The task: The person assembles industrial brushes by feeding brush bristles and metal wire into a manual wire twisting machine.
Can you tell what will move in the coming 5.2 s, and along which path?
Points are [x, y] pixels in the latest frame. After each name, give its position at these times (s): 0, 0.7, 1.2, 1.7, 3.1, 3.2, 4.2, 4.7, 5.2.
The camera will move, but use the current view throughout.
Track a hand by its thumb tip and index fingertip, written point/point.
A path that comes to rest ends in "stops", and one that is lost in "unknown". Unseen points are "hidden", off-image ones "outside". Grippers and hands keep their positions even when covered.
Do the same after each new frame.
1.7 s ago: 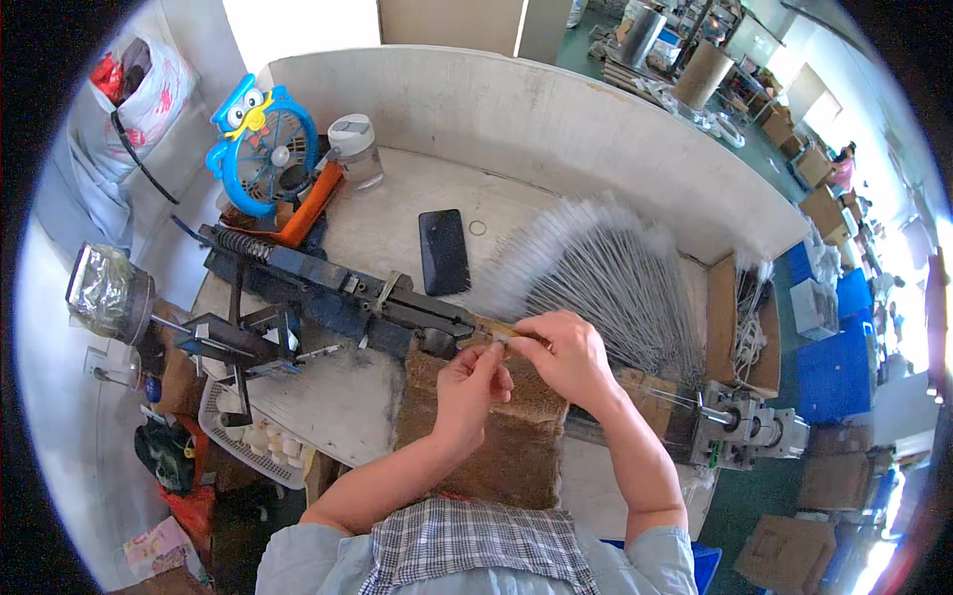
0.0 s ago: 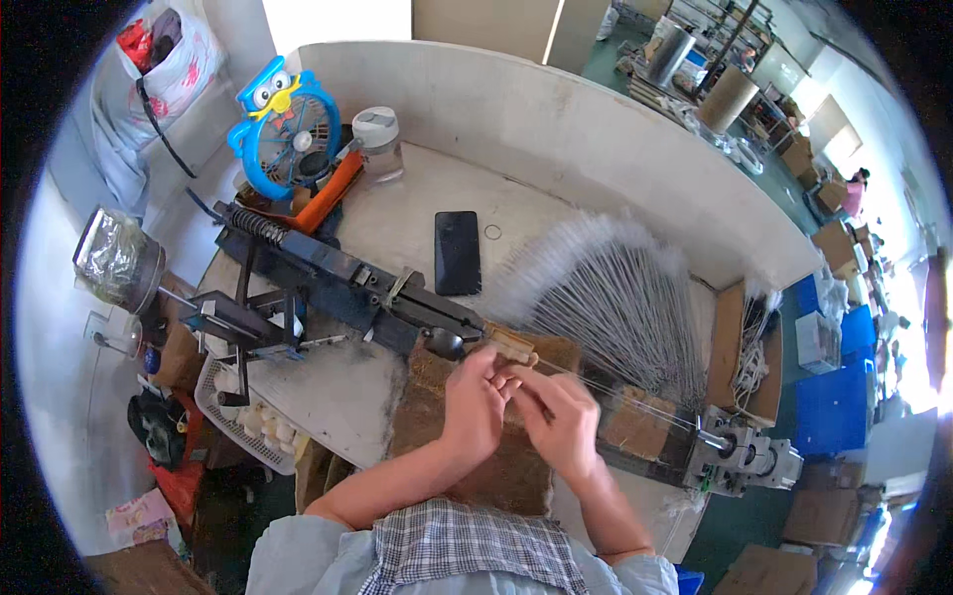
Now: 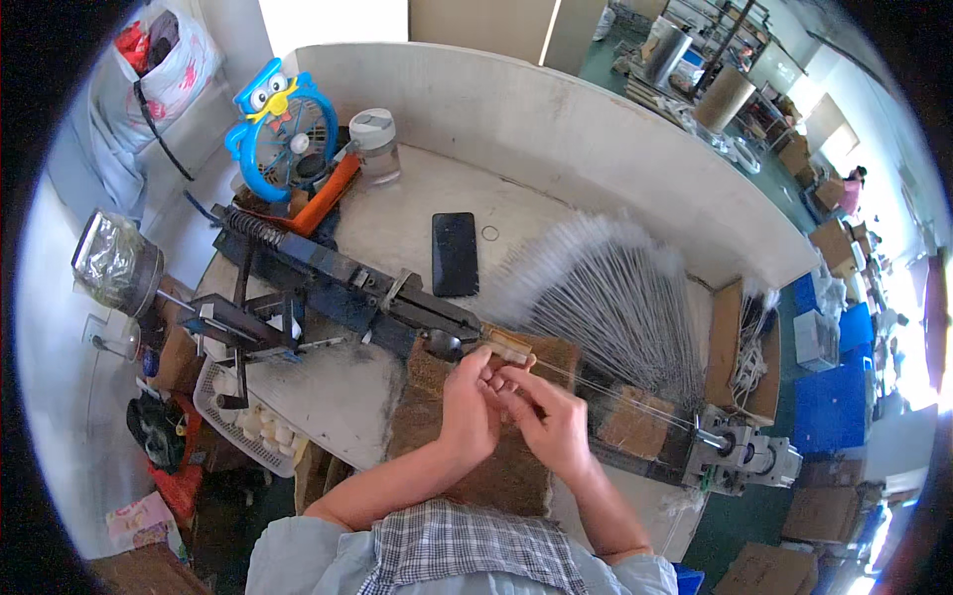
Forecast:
left hand: [486, 348]/[509, 348] [473, 349]/[506, 346] [493, 350]/[511, 348] [491, 348]/[503, 340] [452, 436]/[471, 423] [431, 424]/[448, 412] [420, 401]/[430, 391] [450, 428]/[465, 414] [378, 393]/[387, 372]
right hand: [508, 400]/[511, 376] [511, 375]/[512, 343] [513, 384]/[515, 350] [529, 384]/[538, 347] [530, 512]/[523, 502] [531, 509]/[524, 501] [526, 505]/[524, 498] [516, 488]/[522, 479] [517, 486]/[527, 479]

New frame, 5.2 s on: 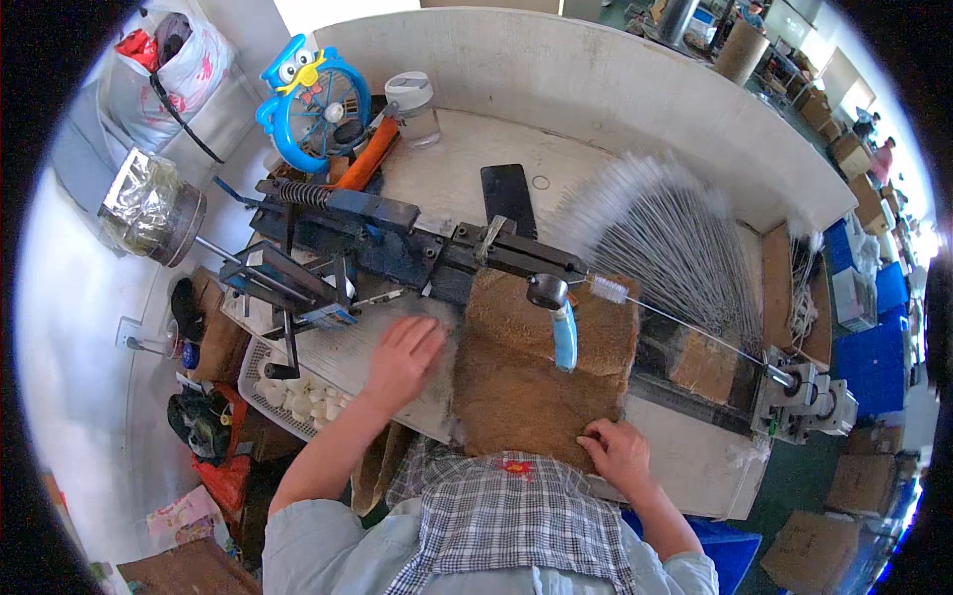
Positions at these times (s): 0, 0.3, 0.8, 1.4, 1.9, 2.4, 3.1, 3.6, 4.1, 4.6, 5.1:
brown cloth mat: [539, 393] [539, 393] [539, 393] [539, 393] [536, 393] [564, 375] [561, 345] [534, 391] [551, 387] stops
left hand: [433, 355]/[442, 331] [542, 391]/[550, 371] [472, 362]/[482, 342] [436, 357]/[440, 334] [460, 410]/[467, 376] [459, 407]/[464, 396] [535, 407]/[549, 365] [439, 353]/[441, 332] [480, 366]/[485, 348] [444, 343]/[449, 322] [434, 348]/[436, 326]
right hand: [583, 442]/[591, 435] [578, 439]/[588, 433] [579, 436]/[591, 431] [595, 435]/[606, 431] [572, 457]/[567, 438] [606, 374]/[610, 351] [610, 351]/[616, 325] [592, 420]/[596, 397] [576, 444]/[574, 426] [576, 449]/[580, 430] [581, 446]/[584, 430]

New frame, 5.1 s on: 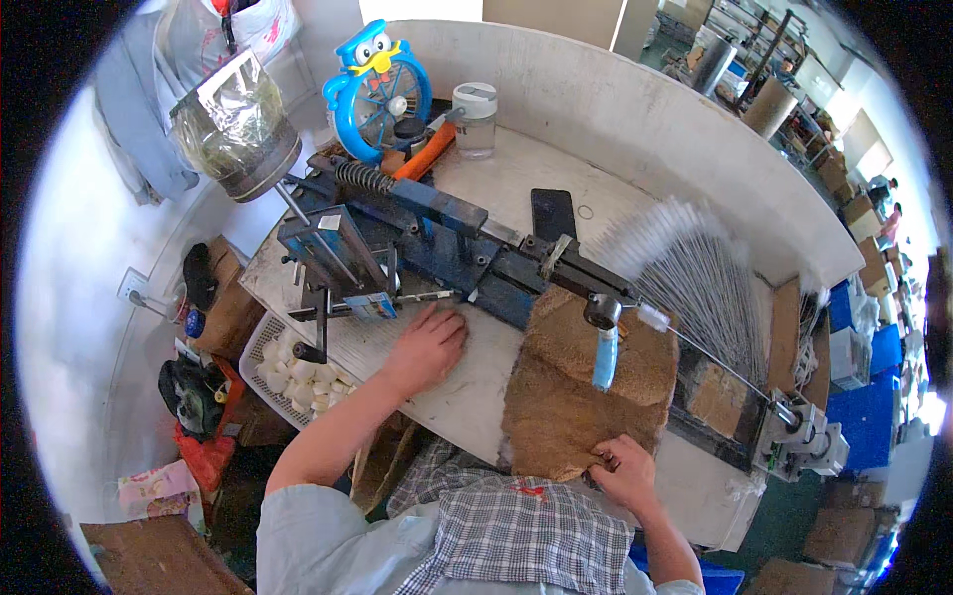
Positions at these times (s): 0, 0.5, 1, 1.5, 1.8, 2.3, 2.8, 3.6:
left hand: [462, 355]/[467, 334] [444, 374]/[416, 310] [455, 286]/[452, 268] [428, 255]/[431, 248] [427, 287]/[429, 285] [445, 256]/[437, 250] [447, 286]/[443, 284] [459, 300]/[455, 293]

